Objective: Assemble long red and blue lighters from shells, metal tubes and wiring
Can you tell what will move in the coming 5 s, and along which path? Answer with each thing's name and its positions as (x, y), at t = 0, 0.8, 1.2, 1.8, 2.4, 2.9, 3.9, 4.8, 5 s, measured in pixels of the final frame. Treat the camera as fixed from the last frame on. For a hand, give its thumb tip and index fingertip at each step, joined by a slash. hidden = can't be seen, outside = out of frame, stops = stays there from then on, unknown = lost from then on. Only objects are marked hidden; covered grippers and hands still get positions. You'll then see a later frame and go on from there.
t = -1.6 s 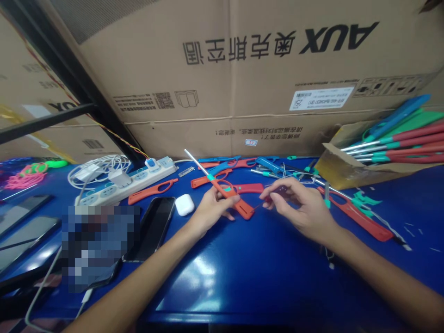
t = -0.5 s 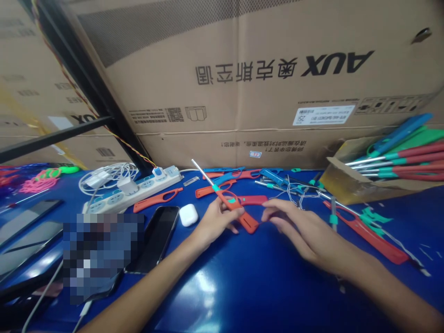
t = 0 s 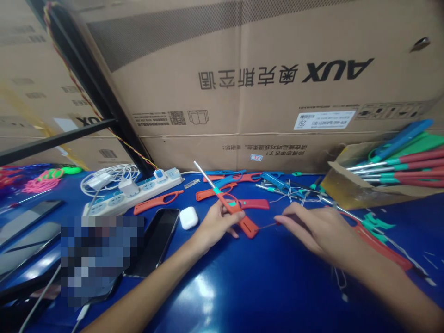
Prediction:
right hand: (281, 219)/(284, 222) (278, 228)/(260, 210) (277, 234)/(257, 211) (278, 227)/(264, 219) (277, 226)/(262, 215) (280, 224)/(263, 207) (280, 223)/(266, 214) (282, 227)/(269, 225) (275, 228)/(272, 223)

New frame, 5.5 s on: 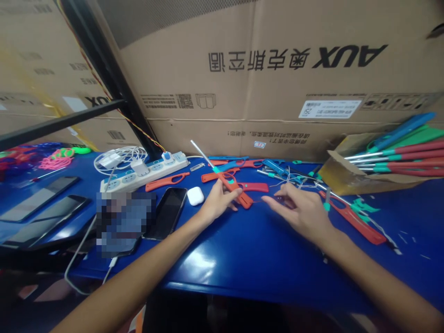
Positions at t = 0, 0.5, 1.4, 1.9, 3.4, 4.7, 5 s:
orange long lighter with metal tube: (225, 179) (227, 180) (263, 178) (282, 176) (295, 172) (250, 195) (246, 196)
left hand: (247, 189)/(235, 187) (247, 187)/(235, 186) (258, 200)/(268, 192) (262, 211)/(270, 205) (259, 210)/(269, 207) (256, 190)/(246, 190) (255, 191)/(253, 190)
right hand: (266, 198)/(278, 202) (271, 193)/(288, 207) (275, 190)/(270, 182) (287, 184)/(291, 190) (286, 175)/(289, 181) (253, 205)/(258, 219) (253, 203)/(257, 221)

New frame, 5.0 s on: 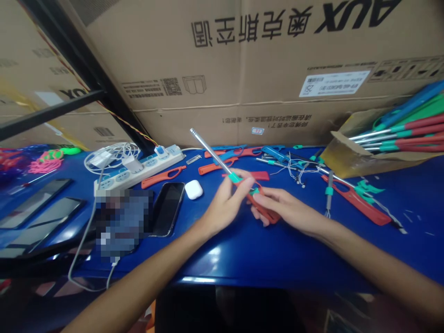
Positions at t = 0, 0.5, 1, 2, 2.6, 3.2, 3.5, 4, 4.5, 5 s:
orange long lighter with metal tube: (246, 187) (242, 196) (243, 191) (266, 178) (270, 162) (268, 172) (269, 174) (273, 173) (275, 167) (251, 180)
left hand: (254, 180)/(252, 180) (260, 185)/(279, 190) (259, 183)/(274, 187) (287, 225)/(291, 222) (285, 225)/(291, 223) (285, 225)/(289, 223) (285, 226)/(289, 224) (284, 226)/(290, 224) (277, 210)/(280, 208) (250, 176)/(253, 179)
right hand: (253, 194)/(258, 211) (251, 195)/(252, 210) (250, 191)/(256, 210) (275, 174)/(281, 191) (276, 173)/(272, 169) (274, 177)/(281, 184) (278, 179)/(283, 184) (278, 179)/(284, 181) (270, 174)/(276, 183) (257, 189)/(263, 197)

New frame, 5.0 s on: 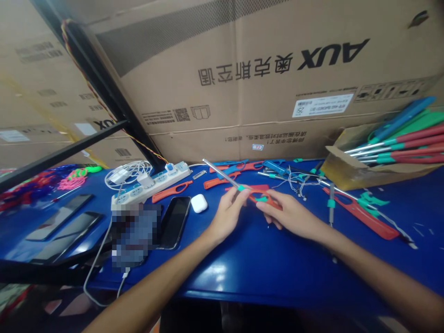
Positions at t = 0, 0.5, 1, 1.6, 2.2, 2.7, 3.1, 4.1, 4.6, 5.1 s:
orange long lighter with metal tube: (251, 193) (258, 197) (258, 197) (258, 197) (259, 198) (256, 198) (249, 191) (257, 193) (268, 184) (271, 182)
left hand: (250, 190)/(254, 193) (256, 197)/(253, 208) (256, 196)/(255, 206) (257, 196)/(255, 206) (256, 196)/(254, 206) (255, 194)/(255, 206) (244, 187)/(252, 191) (249, 194)/(259, 191) (249, 194)/(262, 193) (254, 196)/(264, 196)
right hand: (257, 203)/(264, 211) (270, 198)/(276, 215) (269, 198)/(276, 214) (271, 199)/(275, 214) (270, 199)/(277, 215) (267, 198)/(274, 216) (259, 199)/(255, 203) (259, 202)/(273, 213) (269, 192)/(285, 205) (270, 188)/(289, 205)

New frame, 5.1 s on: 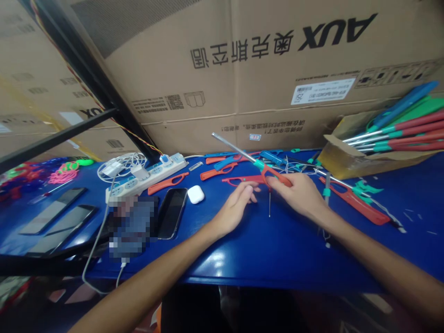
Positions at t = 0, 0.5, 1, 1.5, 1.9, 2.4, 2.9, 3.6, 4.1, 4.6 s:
orange long lighter with metal tube: (268, 171) (247, 180) (245, 180) (244, 180) (251, 180) (252, 179) (251, 181) stops
left hand: (250, 186)/(260, 186) (248, 183)/(252, 194) (246, 182)/(248, 197) (246, 182)/(248, 194) (250, 185)/(252, 195) (254, 189)/(259, 184) (262, 196)/(263, 187) (262, 199)/(264, 190) (262, 199)/(263, 188) (262, 198)/(263, 185)
right hand: (266, 178)/(285, 194) (257, 193)/(260, 186) (256, 194)/(255, 190) (257, 191)/(254, 191) (254, 198)/(251, 191) (259, 184)/(249, 184) (250, 188)/(251, 194) (251, 189)/(250, 185) stops

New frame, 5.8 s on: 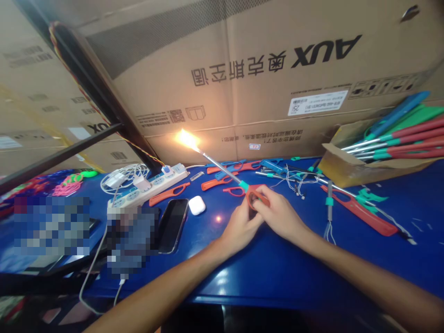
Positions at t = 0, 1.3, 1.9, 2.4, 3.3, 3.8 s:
orange long lighter with metal tube: (253, 193) (415, 137) (396, 147) stops
red lighter shell half: (245, 191) (245, 191) (245, 191) (245, 191) (248, 200) (253, 234)
left hand: (264, 209)/(265, 197) (258, 204)/(259, 193) (217, 168)/(218, 160) (232, 192)/(232, 189) (243, 195)/(249, 195) (250, 206)/(246, 205)
right hand: (253, 200)/(251, 202) (383, 121)/(391, 130) (276, 189)/(264, 187) (270, 207)/(264, 203) (269, 202)/(260, 190) (268, 237)/(265, 218)

